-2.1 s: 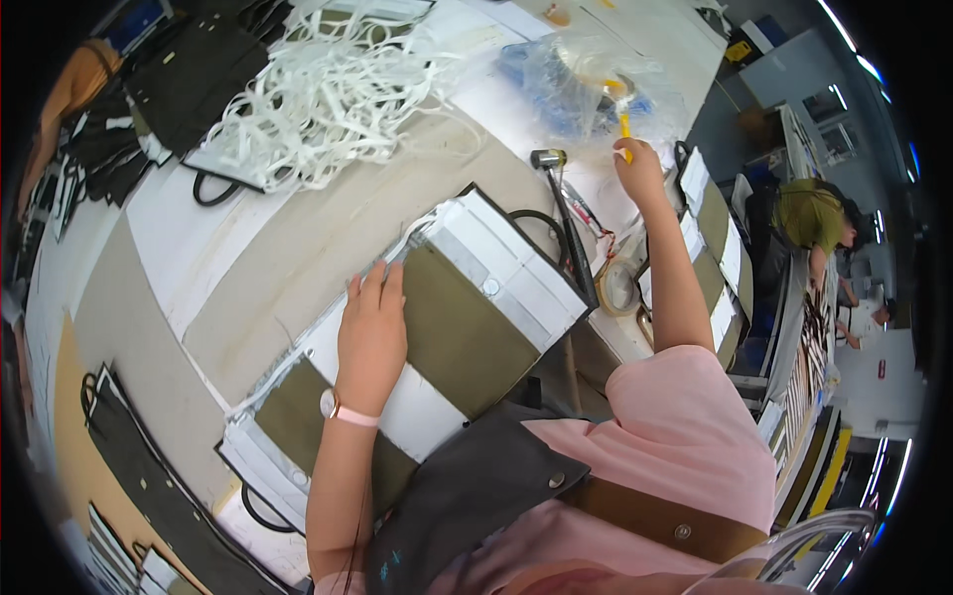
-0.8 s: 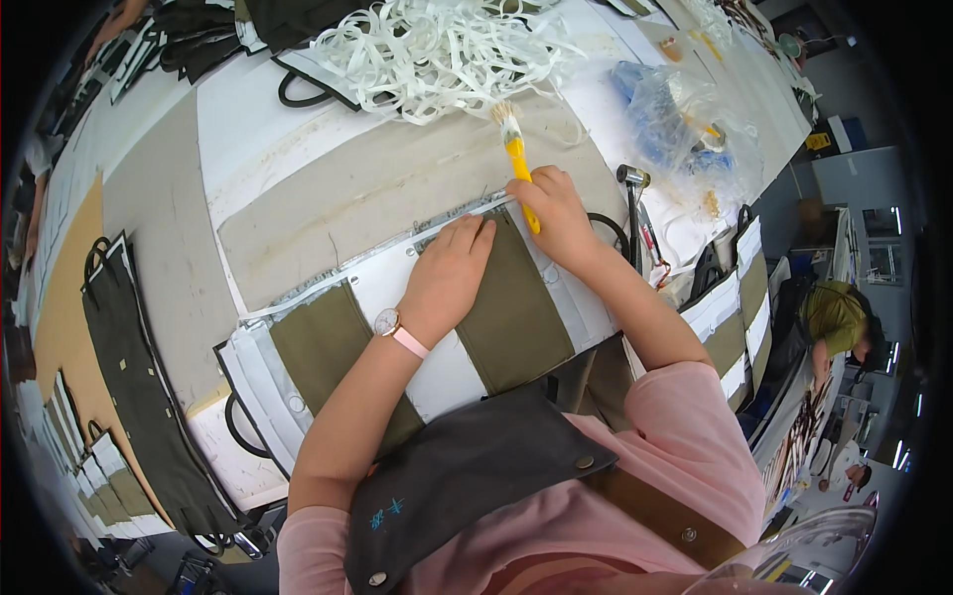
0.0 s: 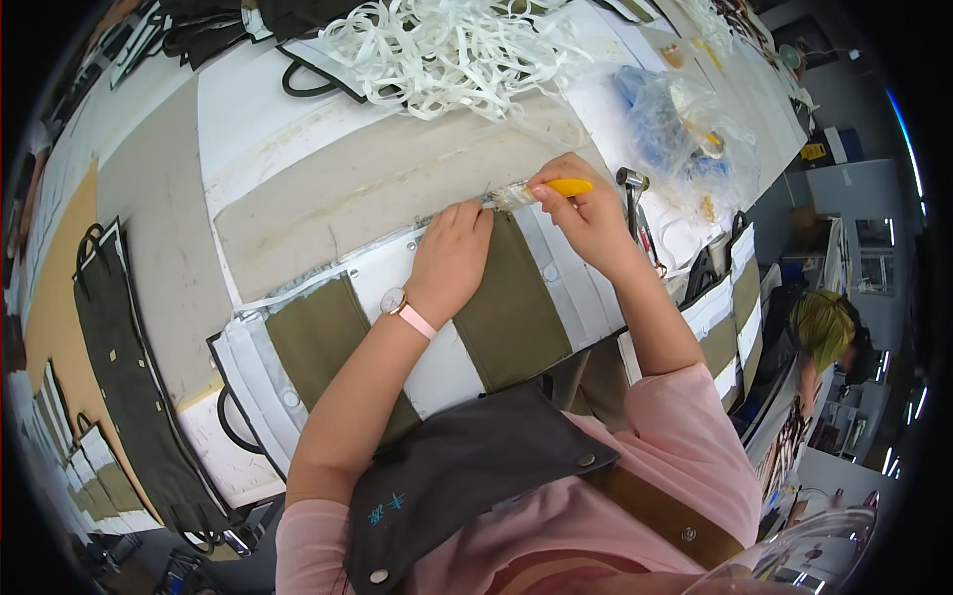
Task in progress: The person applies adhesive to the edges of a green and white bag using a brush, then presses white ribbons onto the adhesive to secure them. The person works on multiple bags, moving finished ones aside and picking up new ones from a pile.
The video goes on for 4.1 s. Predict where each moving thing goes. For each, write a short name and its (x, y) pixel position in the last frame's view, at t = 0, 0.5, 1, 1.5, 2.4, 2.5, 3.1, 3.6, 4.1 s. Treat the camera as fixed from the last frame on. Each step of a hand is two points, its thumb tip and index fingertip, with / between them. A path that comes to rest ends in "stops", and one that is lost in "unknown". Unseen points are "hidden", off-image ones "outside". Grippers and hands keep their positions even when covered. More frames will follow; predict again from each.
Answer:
yellow-handled glue brush: (543, 190) (559, 175) (499, 197) (488, 188) (403, 234) (448, 207) (355, 248) (279, 306) (254, 327)
left hand: (481, 236)/(487, 211) (457, 252)/(475, 230) (360, 279)/(369, 252) (249, 324)/(248, 295) (248, 317)/(251, 310) (249, 318)/(250, 312) (238, 323)/(238, 317) (232, 327)/(232, 318) (233, 327)/(224, 320)
right hand: (538, 188)/(537, 186) (545, 181)/(547, 177) (487, 203)/(491, 199) (478, 196)/(484, 193) (390, 240)/(400, 239) (423, 218)/(431, 219) (339, 264)/(342, 260) (277, 318)/(273, 311) (253, 339)/(251, 332)

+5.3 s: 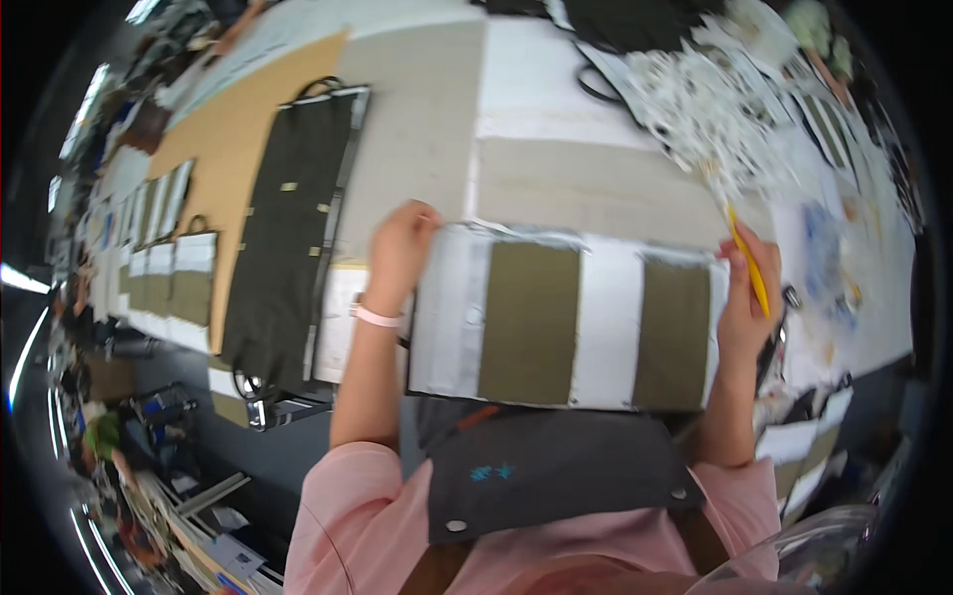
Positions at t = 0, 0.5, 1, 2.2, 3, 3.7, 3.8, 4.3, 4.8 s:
yellow-handled glue brush: (742, 245) (804, 279) (800, 285) (860, 370) (866, 311) (857, 303) stops
green and white bag panel: (608, 320) (602, 329) (600, 327) (598, 326) (598, 326) (598, 326) (598, 326) (601, 324) (588, 315)
left hand: (432, 217)/(428, 220) (417, 214)/(414, 215) (331, 194)/(339, 221) (437, 221)/(439, 210) (299, 265)/(306, 267) (361, 299)/(358, 282) (371, 298)/(369, 282) (390, 319)/(391, 328) (364, 301)/(367, 314)
right hand: (734, 252)/(733, 226) (767, 293)/(773, 269) (765, 294)/(770, 281) (866, 378)/(866, 368) (859, 302)/(857, 302) (845, 314)/(856, 318) (840, 320)/(853, 322) (770, 335)/(776, 337) (769, 324)/(777, 335)

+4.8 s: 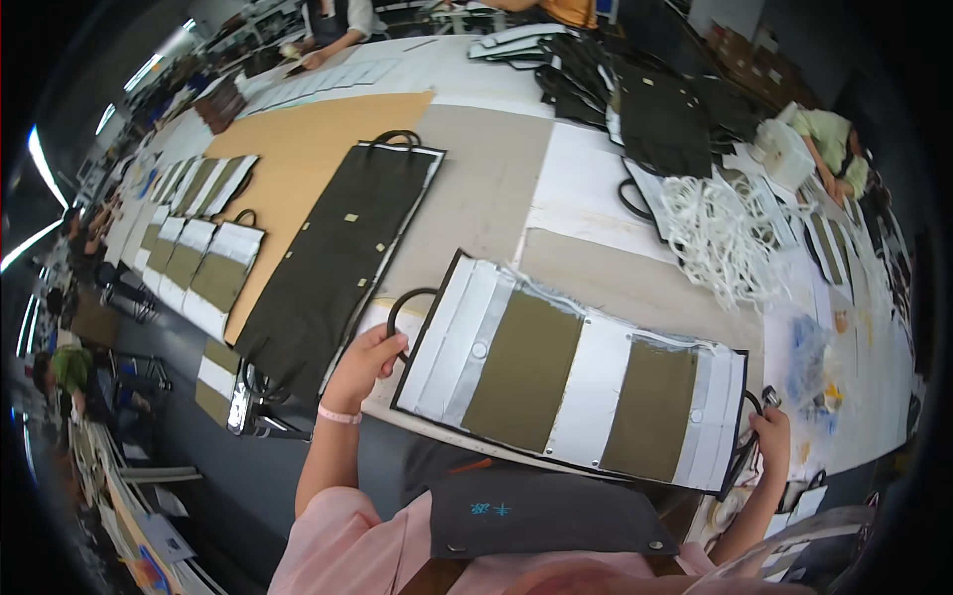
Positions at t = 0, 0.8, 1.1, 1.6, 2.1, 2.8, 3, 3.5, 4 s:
green and white bag panel: (591, 390) (377, 119) (322, 143) (319, 139) (319, 139) (315, 140) (311, 149) (308, 156) (308, 156)
left hand: (404, 335)/(402, 348) (217, 160)/(219, 167) (226, 189)/(211, 200) (293, 173)/(295, 172) (330, 151)/(323, 149) (323, 138)/(324, 139) (320, 159)/(317, 160) (466, 205)/(471, 201) (640, 196)/(638, 200)
right hand: (753, 418)/(759, 428) (525, 33)/(530, 35) (535, 183)/(530, 162) (632, 297)/(634, 283) (614, 299)/(614, 280) (614, 302)/(612, 282) (607, 300)/(606, 280) (657, 289)/(660, 283) (713, 258)/(712, 253)

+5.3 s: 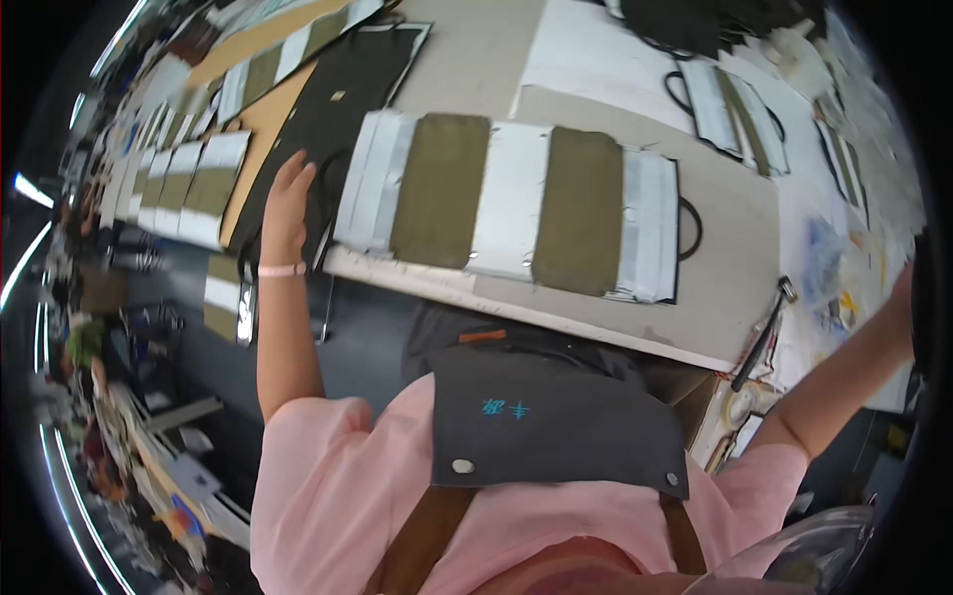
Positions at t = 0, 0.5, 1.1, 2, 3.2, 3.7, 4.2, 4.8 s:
green and white bag panel: (737, 116) (737, 116) (737, 116) (722, 121) (693, 112) stops
tangled bunch of white ribbons: hidden (838, 255) (662, 300) (717, 220) (717, 220) (761, 152) (706, 93) (709, 96)
left hand: (299, 173)/(296, 161) (300, 245)/(304, 237) (330, 248)/(326, 253) (623, 84)/(628, 74) (573, 82)/(564, 77) (654, 62)/(655, 37) (581, 41)/(590, 28) (677, 42)/(685, 46)

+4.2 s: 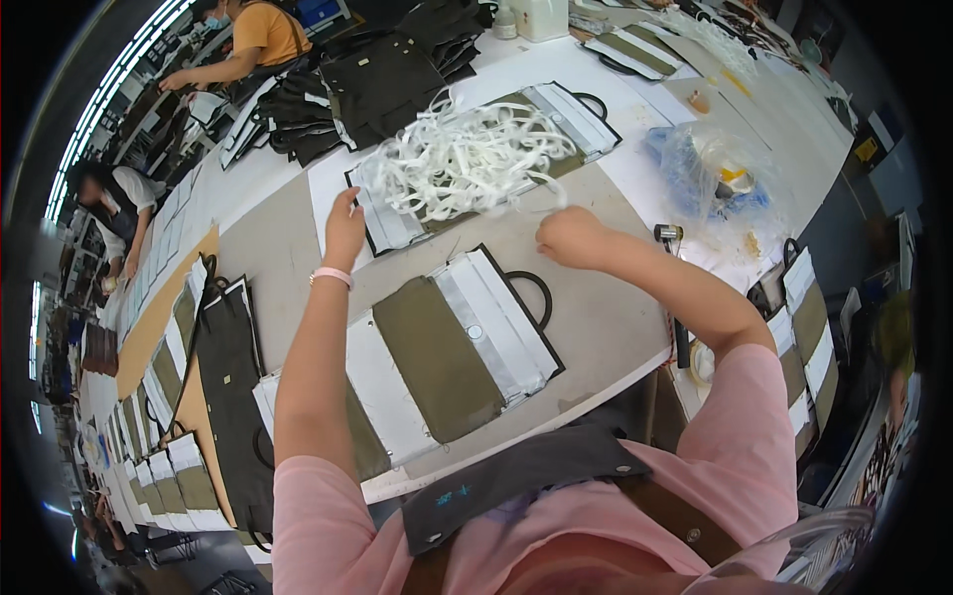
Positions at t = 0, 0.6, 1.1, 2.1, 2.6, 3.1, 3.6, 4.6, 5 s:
green and white bag panel: (387, 390) (387, 390) (387, 390) (387, 390) (387, 390) (382, 390) (470, 388) stops
single white ribbon strip: hidden hidden hidden (849, 220) (813, 408) (691, 368) (742, 434) (563, 437) (249, 411)
left hand: (355, 204)/(353, 186) (414, 138)/(424, 133) (455, 196)/(465, 176) (448, 197)/(428, 153) (442, 192)/(439, 164) (497, 405)/(510, 370) (588, 412)/(613, 380) (305, 399)/(324, 434) (187, 403)/(195, 397)
right hand: (542, 235)/(545, 231) (483, 203)/(479, 201) (500, 219)/(486, 202) unknown

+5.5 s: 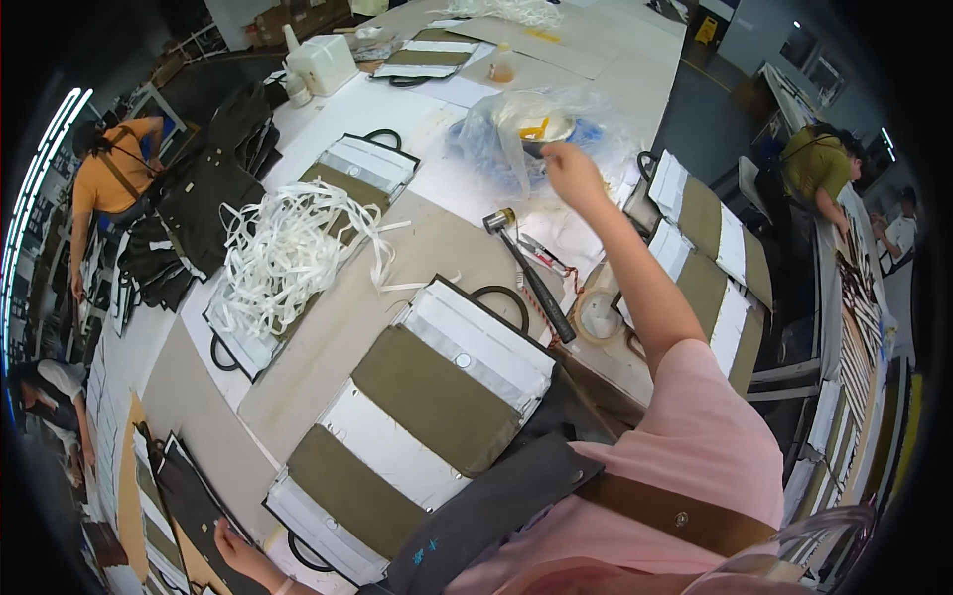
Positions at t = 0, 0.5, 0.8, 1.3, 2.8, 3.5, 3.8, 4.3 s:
green and white bag panel: (393, 446) (393, 446) (393, 446) (411, 433) (391, 430) (385, 442) (384, 438) (379, 450)
left hand: (223, 530)/(220, 521) (265, 553)/(264, 547) (292, 555)/(293, 553) (308, 548)/(291, 543) (287, 527)/(273, 522) (288, 527)/(272, 522) (290, 527)/(275, 522) (293, 534)/(273, 531)
right hand: (545, 163)/(537, 150) (567, 145)/(554, 133) (566, 137)/(557, 124) (580, 118)/(579, 105) (384, 539)/(363, 543) (373, 541)/(355, 557) (387, 540)/(362, 542) (392, 539)/(371, 538)

